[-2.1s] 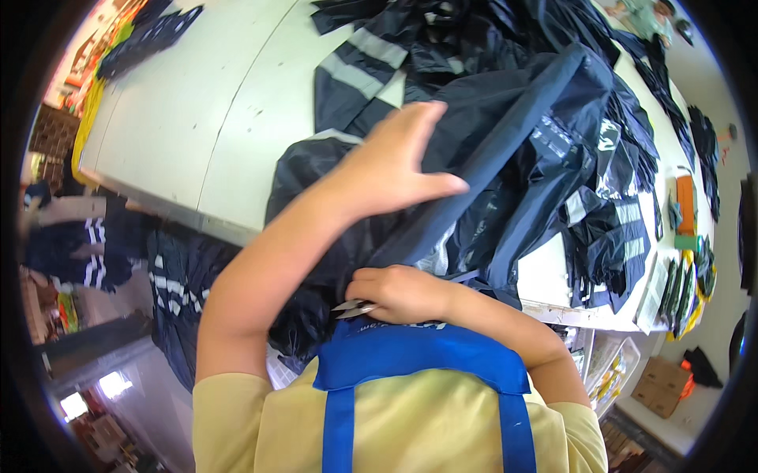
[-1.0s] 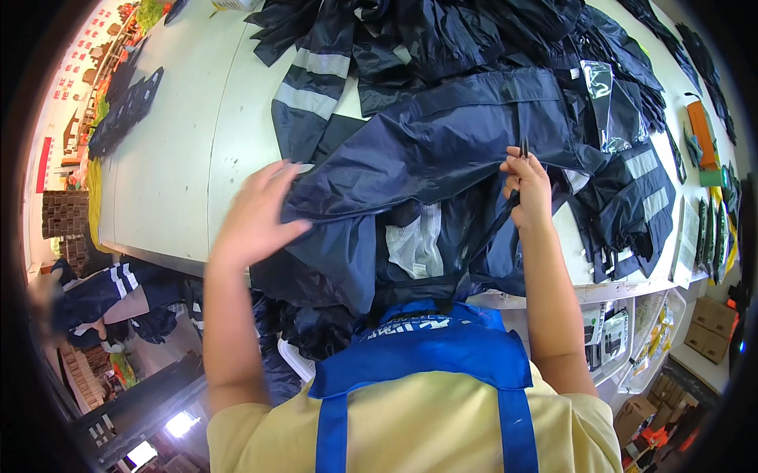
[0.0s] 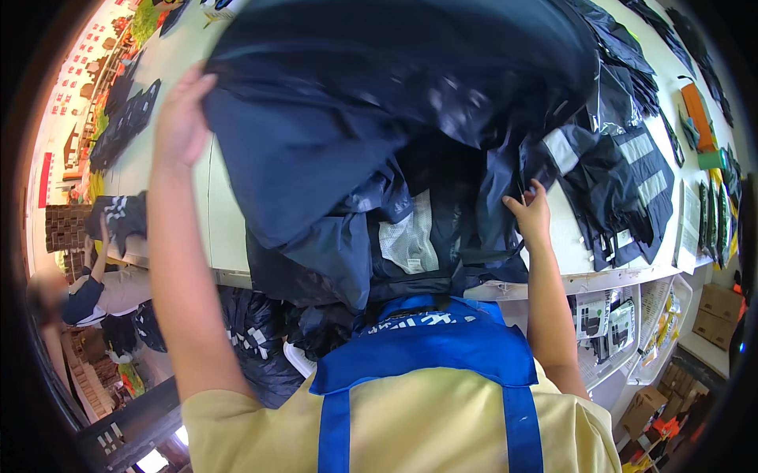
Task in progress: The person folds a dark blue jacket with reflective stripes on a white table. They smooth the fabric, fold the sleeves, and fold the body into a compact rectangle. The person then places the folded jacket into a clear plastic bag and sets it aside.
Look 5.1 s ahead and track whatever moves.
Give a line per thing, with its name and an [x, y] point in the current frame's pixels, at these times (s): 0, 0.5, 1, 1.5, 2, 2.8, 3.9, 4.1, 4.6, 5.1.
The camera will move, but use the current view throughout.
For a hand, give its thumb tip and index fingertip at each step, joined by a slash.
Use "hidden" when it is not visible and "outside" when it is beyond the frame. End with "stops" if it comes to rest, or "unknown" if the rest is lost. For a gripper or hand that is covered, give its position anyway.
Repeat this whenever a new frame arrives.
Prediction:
dark blue jacket with reflective stripes: [397, 154] [387, 178] [403, 199] [399, 197] [362, 215] [357, 211] [358, 218] stops
thread snips on a black strap: [531, 193] [479, 259] [583, 203] [603, 183] [552, 244] [433, 344] [498, 247] [494, 247] [489, 252] [497, 243]
left hand: [212, 84]/[223, 67] [352, 202]/[352, 192] [325, 226]/[297, 194] [433, 214]/[413, 146] [448, 228]/[442, 217] [450, 223]/[457, 203] [448, 234]/[461, 225] [450, 237]/[463, 227] stops
right hand: [508, 198]/[531, 182] [487, 264]/[482, 251] [596, 182]/[599, 181] [581, 186]/[587, 194] [519, 266]/[517, 261] [446, 329]/[442, 323] [496, 261]/[509, 238] [491, 262]/[505, 238] [483, 267]/[499, 245] [493, 258]/[511, 242]

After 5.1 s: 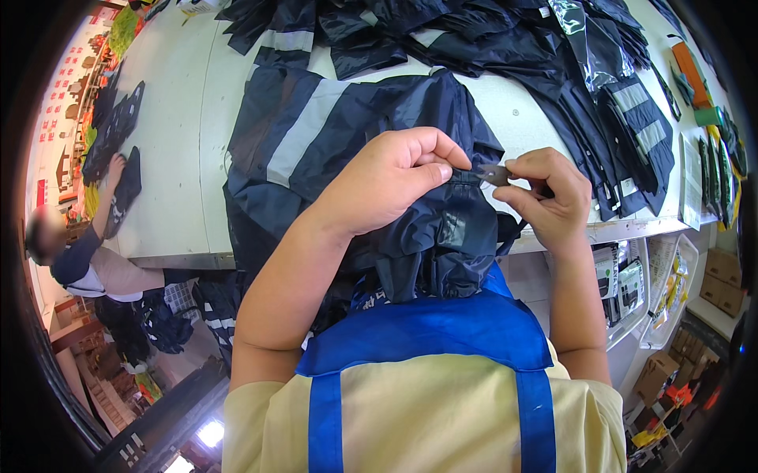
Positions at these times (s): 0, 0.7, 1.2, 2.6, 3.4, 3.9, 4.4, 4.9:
dark blue jacket with reflective stripes: [343, 160] [341, 160] [340, 158] [308, 185] [293, 193] [336, 172] [316, 184] [281, 230]
thread snips on a black strap: [497, 176] [489, 189] [522, 169] hidden hidden hidden hidden hidden
left hand: [448, 172]/[462, 168] [448, 176]/[463, 172] [448, 167]/[465, 167] [428, 204]/[425, 187] [364, 196]/[369, 155] [265, 165]/[260, 167] [280, 177]/[273, 160] [308, 250]/[303, 224]
right hand: [496, 193]/[513, 173] [488, 206]/[502, 184] [511, 182]/[523, 168] [511, 163]/[506, 152] [430, 171]/[433, 153] [373, 213]/[337, 163] [453, 254]/[427, 234] [287, 169]/[257, 192]

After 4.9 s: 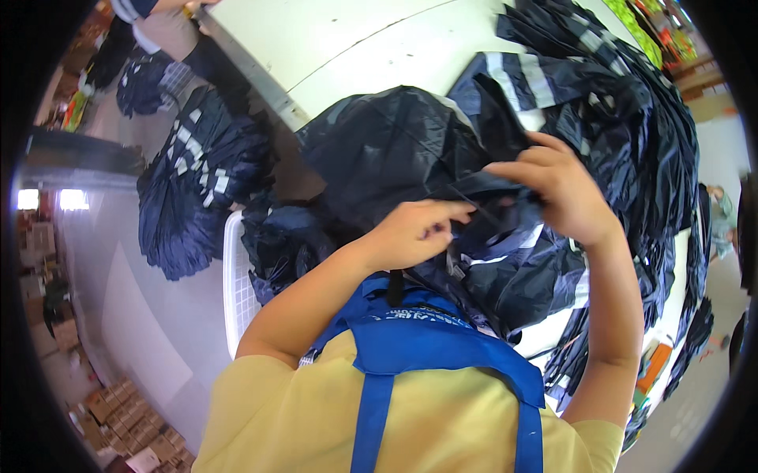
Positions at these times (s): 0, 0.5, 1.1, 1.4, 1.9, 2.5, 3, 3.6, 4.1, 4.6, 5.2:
dark blue jacket with reflective stripes: [456, 201] [505, 180] [523, 216] [528, 225] [529, 218] [547, 220] [563, 236] [581, 262] [584, 270] [585, 291] [583, 295]
left hand: [445, 234]/[465, 215] [373, 180]/[331, 137] [408, 166]/[419, 162] [515, 144]/[528, 116] [532, 126]/[551, 79] [513, 245]/[551, 199] [513, 220]/[546, 216] [567, 244]/[575, 242] [575, 251]/[593, 252] [582, 272]/[598, 281] [589, 273]/[603, 283]
right hand: [531, 195]/[501, 173] [703, 171]/[703, 165] [738, 274]/[736, 262] [523, 282]/[513, 278] [496, 230]/[496, 218] [542, 250]/[533, 243] [598, 254]/[585, 250] [595, 283]/[581, 283] [542, 287]/[551, 271] [591, 287]/[601, 291] [587, 291]/[601, 304]

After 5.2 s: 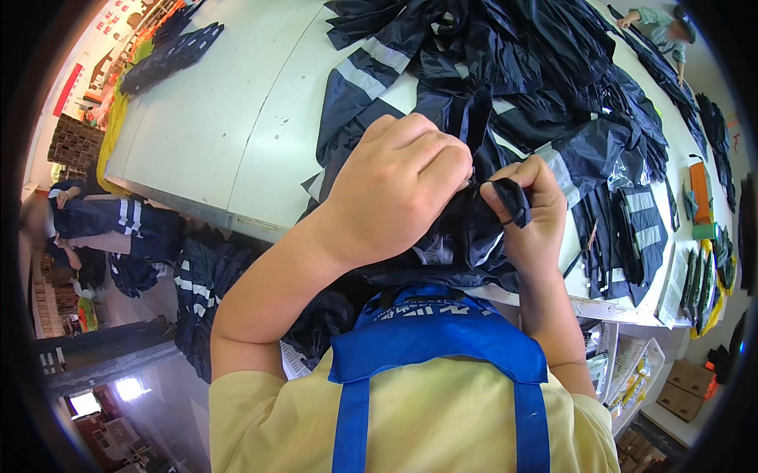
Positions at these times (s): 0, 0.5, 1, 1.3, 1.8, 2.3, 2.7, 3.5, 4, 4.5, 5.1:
dark blue jacket with reflective stripes: [464, 201] [469, 205] [466, 203] [424, 148] [427, 144] [432, 165] [420, 184] [414, 199] [427, 206] [430, 200] [434, 200]
left hand: [450, 179]/[457, 176] [459, 193]/[461, 187] [472, 171]/[488, 147] outside outside [231, 72]/[231, 79] [291, 185]/[289, 123] [232, 139]/[226, 122] [263, 198]/[251, 196] [451, 232]/[452, 224] [448, 237]/[441, 228]
right hand: [477, 192]/[503, 191] [483, 188]/[502, 190] [484, 162]/[508, 146] [436, 281]/[448, 232] [496, 204]/[506, 171] [578, 265]/[574, 257] [423, 231]/[417, 217] [498, 232]/[508, 236] [533, 249]/[540, 242] [526, 247]/[529, 240] [526, 249]/[530, 243]

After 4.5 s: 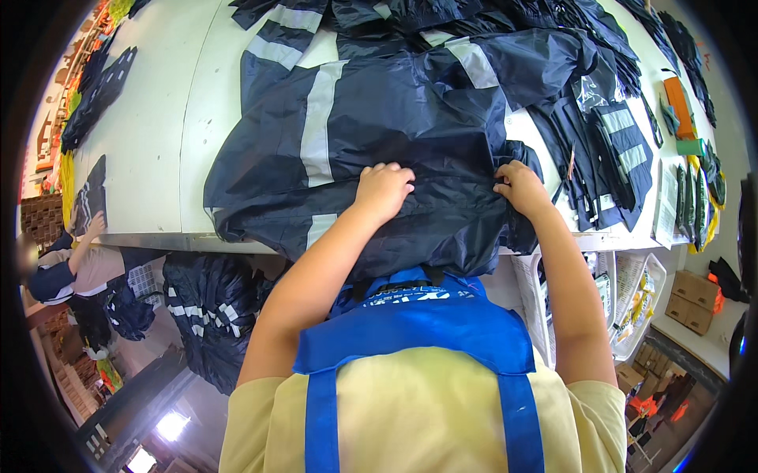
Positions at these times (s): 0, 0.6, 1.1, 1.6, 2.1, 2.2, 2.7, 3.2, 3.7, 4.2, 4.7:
dark blue jacket with reflective stripes: [379, 160] [384, 158] [378, 172] [363, 167] [363, 168] [363, 165] [361, 168] [354, 172] [347, 171] [360, 175] [351, 156]
left hand: [410, 190]/[409, 180] [409, 195]/[398, 187] [332, 205]/[330, 195] [239, 212]/[234, 207] [240, 218]/[246, 209] [241, 216]/[246, 207] [238, 218]/[243, 211] [232, 210]/[227, 196] [279, 189]/[272, 166] [316, 188]/[311, 179] [205, 164]/[200, 151]
right hand: [498, 188]/[501, 180] [499, 190]/[502, 183] [522, 182]/[528, 174] [331, 193]/[330, 182] [339, 186]/[342, 182] [338, 187]/[342, 182] [335, 192]/[323, 182] [332, 181]/[334, 179] [315, 187]/[315, 189] [383, 153]/[392, 166] [495, 101]/[493, 98]

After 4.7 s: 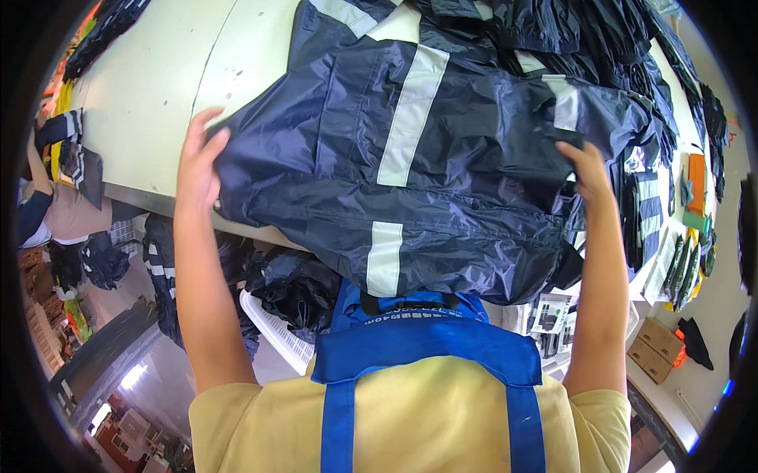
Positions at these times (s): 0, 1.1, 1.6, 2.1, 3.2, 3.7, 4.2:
dark blue jacket with reflective stripes: [415, 166] [469, 240] [554, 153] [606, 15] [432, 139] [452, 143] [458, 150]
left hand: [226, 130]/[222, 112] [190, 196]/[188, 180] unknown
right hand: [561, 145]/[557, 139] [715, 273]/[713, 248] unknown

